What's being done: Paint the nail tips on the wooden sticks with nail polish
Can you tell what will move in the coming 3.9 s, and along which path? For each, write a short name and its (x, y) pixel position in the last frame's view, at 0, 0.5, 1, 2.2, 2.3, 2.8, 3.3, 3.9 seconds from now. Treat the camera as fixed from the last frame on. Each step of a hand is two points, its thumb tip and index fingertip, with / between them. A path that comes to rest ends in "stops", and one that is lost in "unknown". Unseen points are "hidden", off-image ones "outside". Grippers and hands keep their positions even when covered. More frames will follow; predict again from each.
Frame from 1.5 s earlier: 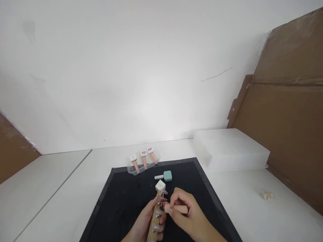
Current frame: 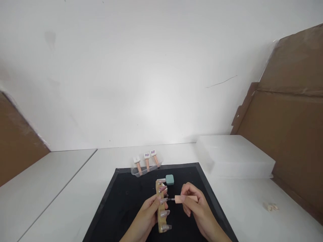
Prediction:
wooden stand with pink glitter nail tips: (161, 206) (160, 207) (161, 214) (163, 216) (162, 217) (162, 217) stops
left hand: (165, 195)/(169, 192) (164, 193)/(169, 190) (165, 198)/(169, 197) (168, 197)/(173, 198) (168, 197)/(172, 198) (167, 198)/(170, 197) (170, 200)/(173, 203) (170, 200)/(174, 205)
right hand: (178, 194)/(185, 200) (181, 193)/(186, 199) (178, 196)/(180, 203) (176, 197)/(176, 203) (176, 197)/(176, 202) (179, 189)/(182, 198) (176, 195)/(175, 202) (176, 193)/(177, 203)

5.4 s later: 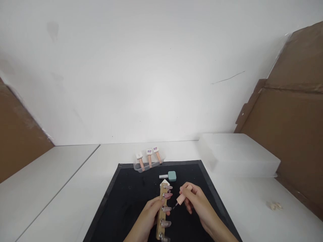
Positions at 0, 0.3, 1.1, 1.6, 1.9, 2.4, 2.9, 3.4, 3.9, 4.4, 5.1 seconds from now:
wooden stand with pink glitter nail tips: (163, 213) (163, 213) (165, 213) (165, 213) (165, 214) (164, 214) (164, 208) (164, 204) (163, 202) (162, 204) (163, 201)
left hand: (169, 196)/(172, 196) (168, 194)/(171, 195) (169, 199)/(170, 205) (166, 199)/(169, 205) (166, 200)/(169, 205) (166, 199)/(168, 204) (165, 204)/(169, 192) (170, 206)/(170, 189) (171, 204)/(167, 184) (168, 201)/(169, 189) (169, 202)/(166, 182)
right hand: (179, 186)/(183, 196) (179, 185)/(181, 195) (177, 194)/(175, 197) (177, 194)/(177, 198) (177, 194)/(178, 197) (179, 190)/(181, 195) (185, 183)/(184, 190) (184, 185)/(181, 192) (185, 185)/(182, 194) (181, 195)/(180, 193) (178, 190)/(179, 198)

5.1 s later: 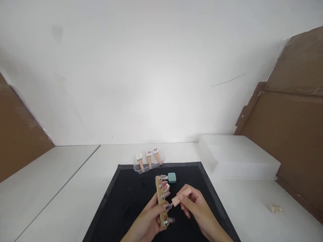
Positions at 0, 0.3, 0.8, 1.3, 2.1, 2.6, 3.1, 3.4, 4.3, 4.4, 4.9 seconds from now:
wooden stand with pink glitter nail tips: (162, 203) (162, 203) (161, 202) (163, 203) (162, 203) (161, 203) (161, 203) (157, 196) stops
peach polish brush cap: (182, 196) (182, 197) (184, 194) (182, 197) (181, 197) (186, 190) (188, 183) (183, 193) (182, 204) (182, 204) (176, 201)
left hand: (169, 203)/(166, 184) (169, 204)/(166, 182) (168, 206)/(165, 183) (170, 207)/(167, 183) (169, 209)/(166, 183) (166, 203)/(165, 183) (161, 195)/(166, 186) (157, 189)/(163, 182) (157, 189)/(162, 182) stops
right hand: (178, 192)/(178, 200) (178, 194)/(179, 201) (179, 189)/(184, 201) (179, 193)/(179, 201) (178, 190)/(182, 202) (182, 183)/(186, 197) (187, 180)/(184, 183) (179, 192)/(183, 194) (187, 206)/(183, 205) (187, 207)/(183, 206) (179, 204)/(176, 206)

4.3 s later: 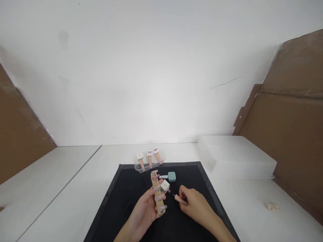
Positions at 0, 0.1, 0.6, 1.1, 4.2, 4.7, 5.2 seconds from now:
wooden stand with clear nail tips: hidden hidden outside outside (1, 213) (157, 215) (172, 227)
peach polish brush cap: (182, 200) (182, 200) (176, 198) (174, 197) stops
left hand: (158, 186)/(162, 180) (158, 186)/(162, 180) (158, 188)/(162, 181) (158, 190)/(164, 184) outside (137, 228)/(141, 195) (159, 240)/(162, 200)
right hand: (187, 202)/(183, 201) (186, 203)/(183, 202) (179, 201)/(176, 203) (176, 196)/(174, 196) unknown

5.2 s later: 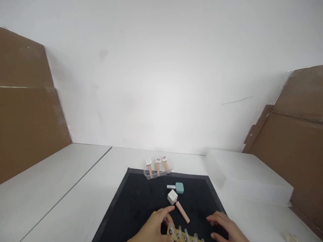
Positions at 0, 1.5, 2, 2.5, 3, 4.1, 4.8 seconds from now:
white square bottle of pink polish: (173, 197) (173, 198) (173, 199) (171, 194) (166, 188) (153, 161) hidden
peach polish brush cap: (183, 212) (186, 197) (185, 202) (184, 195) hidden (153, 170) hidden
left hand: outside/(175, 208) (177, 203)/(177, 195) (173, 204)/(176, 195) (171, 203)/(173, 188) (168, 195)/(166, 185) (142, 176)/(142, 169) (142, 176)/(145, 170)
right hand: (211, 231)/(204, 221) (189, 197)/(188, 197) (189, 197)/(188, 209) (186, 193)/(184, 200) (168, 196)/(163, 191) (151, 158)/(153, 154) (144, 162)/(144, 158)

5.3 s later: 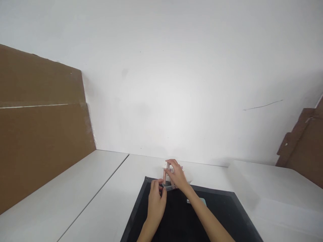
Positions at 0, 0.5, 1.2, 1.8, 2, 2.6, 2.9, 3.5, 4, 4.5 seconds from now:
white square bottle of green polish: (166, 165) (193, 195) (194, 209) (193, 212) (192, 212) (193, 211) (192, 211) (185, 203) (186, 209) (187, 208)
peach polish brush cap: (165, 176) (206, 214) (211, 220) (212, 220) (209, 220) (210, 217) (209, 219) (214, 212) (216, 212) (219, 210)
left hand: (164, 186)/(166, 182) (185, 196)/(186, 190) (204, 212)/(199, 205) (201, 207)/(202, 208) (203, 209)/(199, 207) (203, 207)/(200, 208) (201, 206)/(200, 206) (192, 195)/(193, 202) (194, 202)/(193, 207) (194, 203)/(194, 199)
right hand: (167, 168)/(164, 162) (203, 200)/(192, 189) (218, 214)/(217, 227) (221, 222)/(216, 221) (219, 217)/(212, 218) (217, 216)/(212, 216) (217, 214)/(211, 216) (221, 209)/(220, 213) (224, 208)/(220, 210) (228, 208)/(224, 209)

